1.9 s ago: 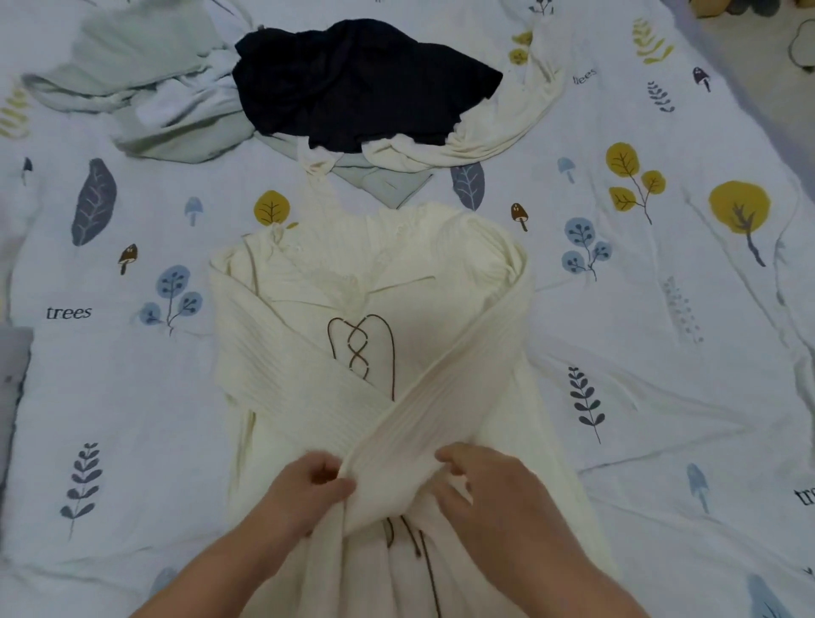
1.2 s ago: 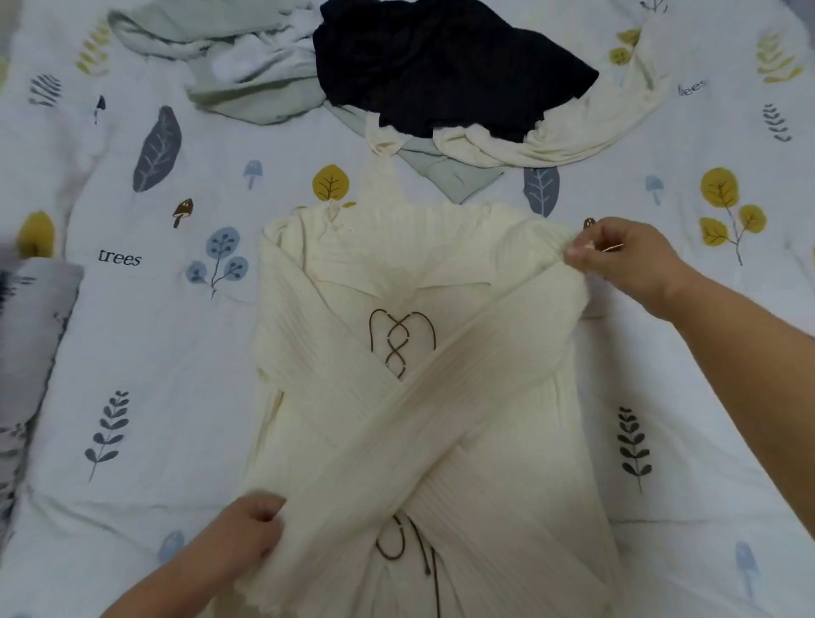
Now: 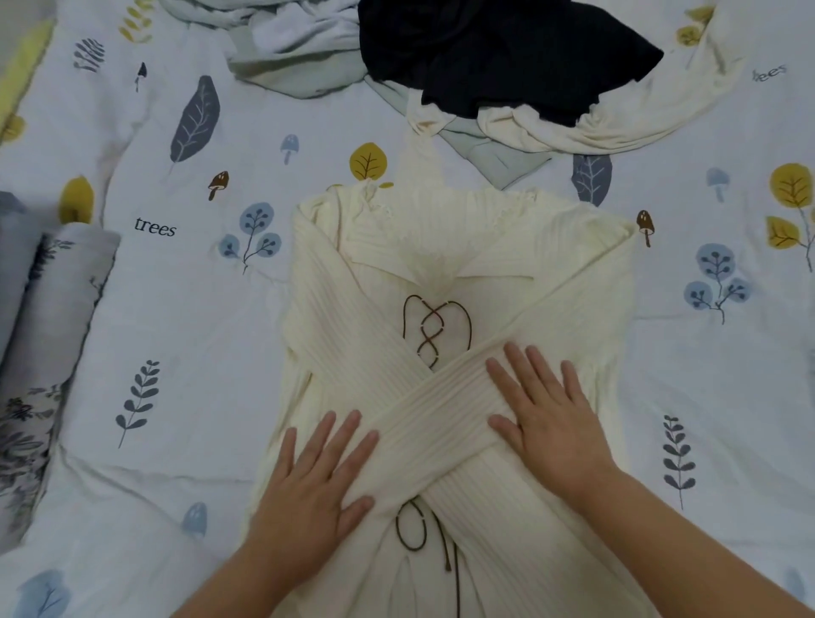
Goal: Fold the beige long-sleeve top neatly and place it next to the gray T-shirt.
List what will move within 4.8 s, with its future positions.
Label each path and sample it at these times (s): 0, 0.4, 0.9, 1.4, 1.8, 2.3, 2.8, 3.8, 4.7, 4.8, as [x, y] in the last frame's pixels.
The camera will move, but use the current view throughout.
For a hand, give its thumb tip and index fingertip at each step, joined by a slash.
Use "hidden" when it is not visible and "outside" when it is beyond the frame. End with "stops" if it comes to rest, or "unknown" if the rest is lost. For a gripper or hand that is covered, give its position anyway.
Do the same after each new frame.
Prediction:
beige ribbed long-sleeve top: [452, 414] [448, 438] [440, 445] [445, 424] [460, 296] [463, 292] [459, 292] [458, 298] [490, 388] [493, 388]
left hand: [375, 479]/[367, 434] [231, 525]/[298, 457] [240, 560]/[326, 534] [288, 558]/[312, 546] [310, 190]/[323, 197] [288, 219]/[288, 225] [370, 265]/[356, 220] [388, 391]/[430, 326] [488, 409]/[487, 351] [495, 393]/[487, 344]
right hand: [489, 411]/[493, 353] [639, 524]/[573, 423] outside/[563, 555] [608, 589]/[566, 591] [641, 268]/[625, 262] [642, 269]/[652, 256] [526, 290]/[544, 243] [584, 340]/[599, 342] [628, 411]/[622, 403] [631, 395]/[632, 387]

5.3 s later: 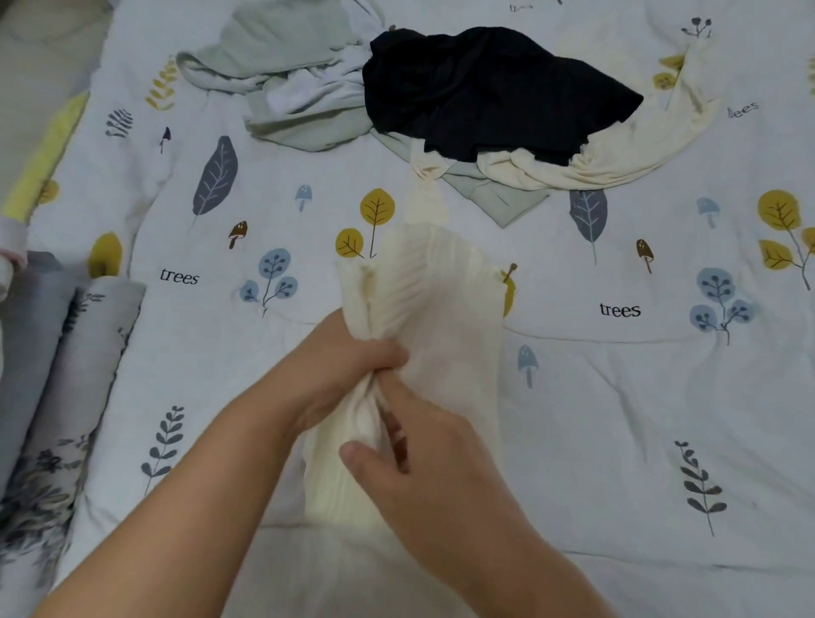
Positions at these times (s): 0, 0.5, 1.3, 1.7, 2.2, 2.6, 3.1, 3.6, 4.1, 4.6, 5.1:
beige ribbed long-sleeve top: [420, 370] [408, 392] [418, 409] [419, 407] [414, 406] [398, 347] [254, 279] outside [79, 380] [73, 392] [72, 384]
left hand: [411, 355]/[419, 323] [360, 362]/[344, 328] [394, 401]/[386, 349] [361, 377]/[304, 330] [373, 421]/[337, 348] [257, 427]/[184, 251] unknown
right hand: [342, 431]/[354, 372] [395, 472]/[414, 415] [415, 423]/[437, 385] [452, 402]/[503, 356] [429, 433]/[462, 373] [438, 440]/[480, 292] unknown

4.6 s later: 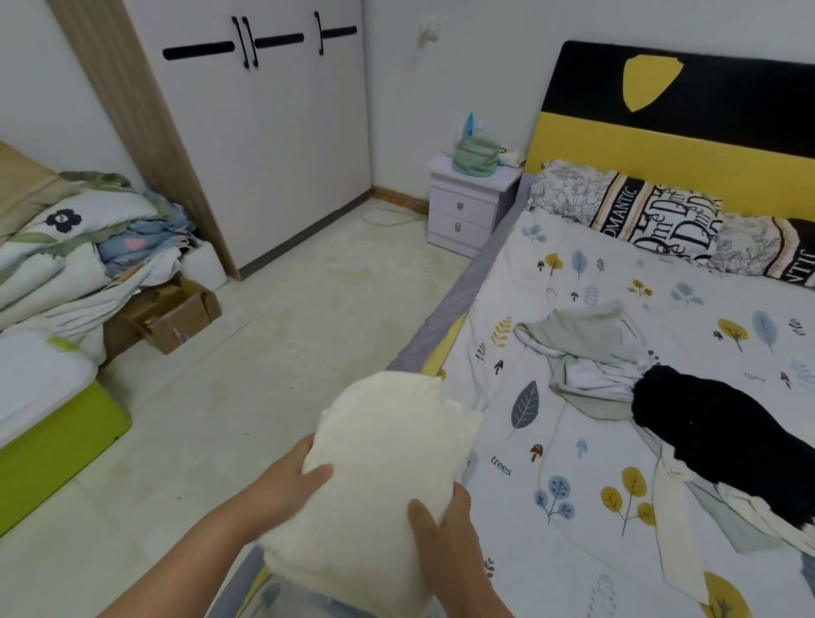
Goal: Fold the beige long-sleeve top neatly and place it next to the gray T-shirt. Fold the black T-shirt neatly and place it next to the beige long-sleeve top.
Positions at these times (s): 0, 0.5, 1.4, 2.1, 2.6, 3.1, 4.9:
beige ribbed long-sleeve top: [373, 484] [376, 479] [353, 411] stops
black T-shirt: [726, 440] [726, 440] [726, 440] [726, 440] [726, 440] [726, 440] outside
left hand: [336, 457]/[333, 426] [333, 447]/[318, 423] [579, 529]/[587, 519] outside [735, 514]/[726, 491] [697, 473]/[714, 451] outside
right hand: [413, 498]/[446, 472] [427, 486]/[456, 464] [629, 604]/[613, 556] outside outside [760, 491]/[755, 469] outside

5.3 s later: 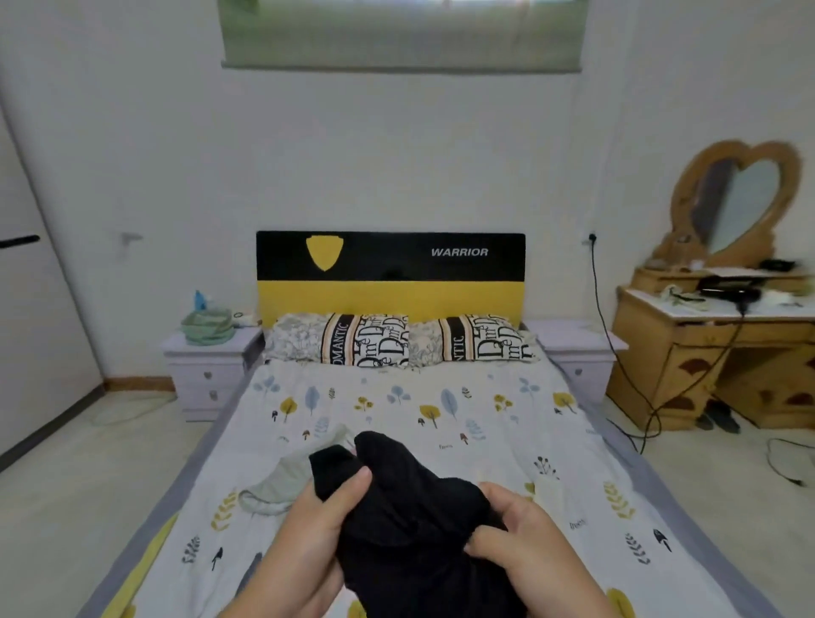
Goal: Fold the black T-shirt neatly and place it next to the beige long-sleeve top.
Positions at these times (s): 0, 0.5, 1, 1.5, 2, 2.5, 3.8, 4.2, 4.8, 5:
black T-shirt: [414, 535] outside outside outside outside hidden outside outside outside outside
left hand: [374, 481]/[386, 455] [438, 516]/[445, 471] [201, 440]/[170, 493] [160, 537]/[194, 494] [168, 514]/[158, 548] outside [352, 595]/[341, 601] outside outside outside
right hand: [468, 568]/[443, 537] [429, 493]/[421, 442] [558, 376]/[567, 402] [637, 428]/[647, 455] outside unknown

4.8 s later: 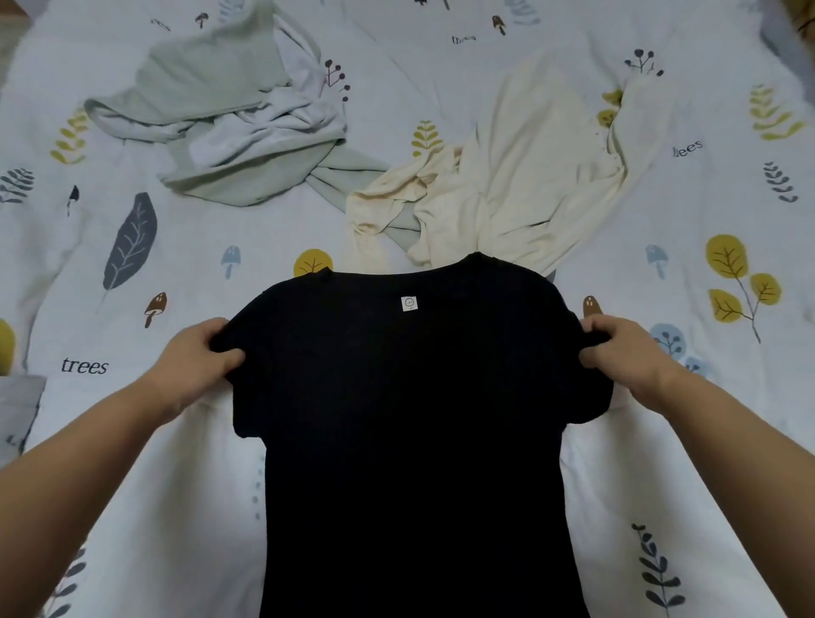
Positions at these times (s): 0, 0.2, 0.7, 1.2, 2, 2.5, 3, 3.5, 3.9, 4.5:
black T-shirt: [414, 459] [413, 455] [420, 456] [445, 450] [449, 442] [426, 459] [403, 464] [408, 462] [412, 451] [415, 446]
left hand: [238, 358]/[244, 353] [245, 336]/[226, 345] [484, 304]/[479, 323] [507, 325]/[484, 289] [504, 282]/[512, 245] [452, 319]/[456, 300] [215, 369]/[211, 377] [338, 384]/[346, 363] [276, 368]/[265, 377] [280, 303]/[270, 279]
right hand: [583, 363]/[568, 348] [571, 346]/[589, 346] [572, 347]/[582, 345] [564, 363]/[550, 355] [530, 370]/[555, 347] [479, 392]/[480, 376] [360, 374]/[345, 369] [337, 310]/[328, 338] [391, 324]/[416, 285] [483, 281]/[517, 256]

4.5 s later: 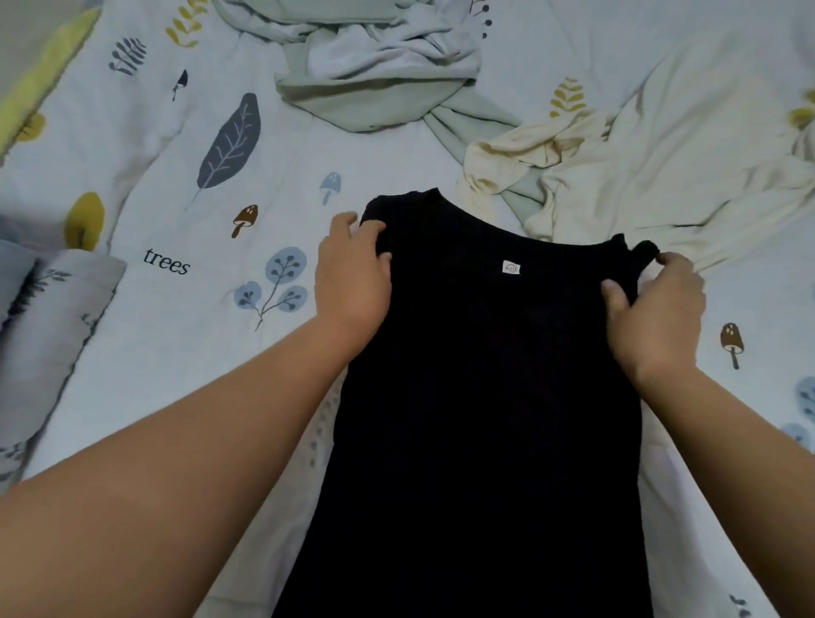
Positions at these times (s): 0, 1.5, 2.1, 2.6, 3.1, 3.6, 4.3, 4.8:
black T-shirt: [490, 440] [468, 583] [467, 542] [471, 535] [491, 526] [527, 442] [489, 356] [489, 355]
left hand: [379, 247]/[372, 217] outside outside outside outside [387, 350]/[431, 343] [373, 275]/[350, 256] [367, 378]/[336, 359]
right hand: [615, 278]/[662, 258] outside outside outside outside [671, 397]/[643, 406] [629, 332]/[652, 309] [617, 410]/[624, 415]

